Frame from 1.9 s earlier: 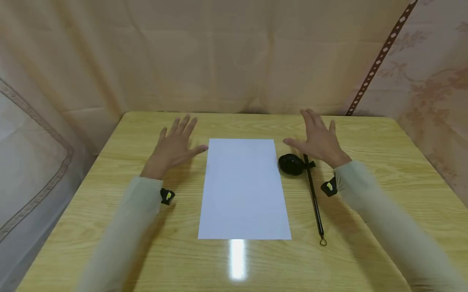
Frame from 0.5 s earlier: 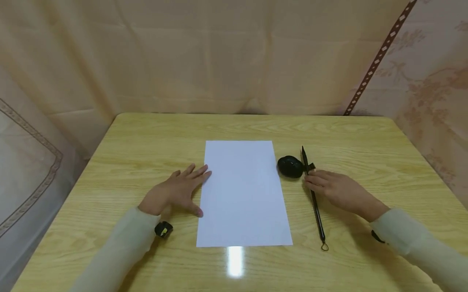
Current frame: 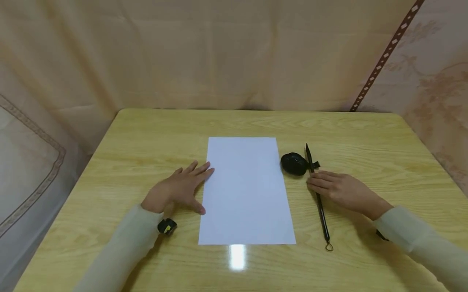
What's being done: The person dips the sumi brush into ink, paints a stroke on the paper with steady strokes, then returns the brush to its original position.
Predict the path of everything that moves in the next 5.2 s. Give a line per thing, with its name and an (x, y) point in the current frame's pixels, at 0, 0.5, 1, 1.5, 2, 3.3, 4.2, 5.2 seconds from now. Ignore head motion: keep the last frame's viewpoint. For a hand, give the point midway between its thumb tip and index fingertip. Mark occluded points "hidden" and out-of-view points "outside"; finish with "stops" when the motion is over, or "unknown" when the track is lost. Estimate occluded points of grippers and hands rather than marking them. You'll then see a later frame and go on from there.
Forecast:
black sumi brush: (318, 195) (318, 195) (320, 190) (329, 177) (354, 146) (317, 125) (327, 127) (336, 127)
right hand: (317, 186) (317, 186) (321, 179) (323, 166) (329, 147) (304, 136) (315, 133) (323, 131)

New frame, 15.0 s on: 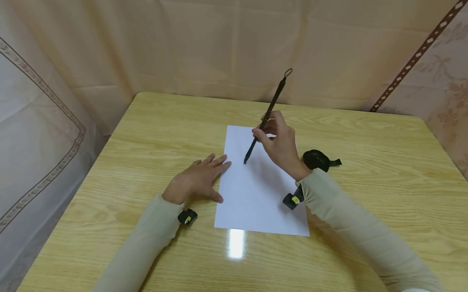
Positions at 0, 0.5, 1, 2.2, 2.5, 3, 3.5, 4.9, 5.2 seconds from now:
black sumi brush: (265, 120) (267, 122) (269, 122) (274, 127) (275, 127) (277, 128) (280, 128) (293, 129) (296, 130)
right hand: (257, 126) (261, 128) (262, 127) (266, 132) (267, 133) (269, 133) (272, 134) (285, 134) (287, 135)

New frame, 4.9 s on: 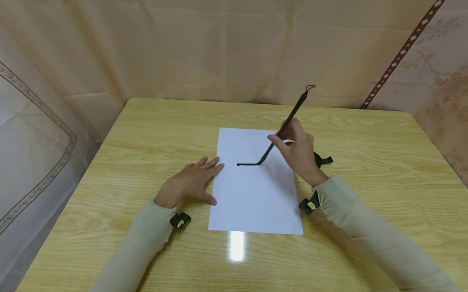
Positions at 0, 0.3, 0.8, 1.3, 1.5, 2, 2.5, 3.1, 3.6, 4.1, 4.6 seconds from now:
black sumi brush: (283, 129) (286, 129) (289, 129) (291, 130) (293, 129) (296, 129) (297, 130) (297, 129) stops
right hand: (275, 134) (278, 135) (280, 135) (284, 134) (285, 134) (288, 135) (289, 135) (290, 133) (286, 132) stops

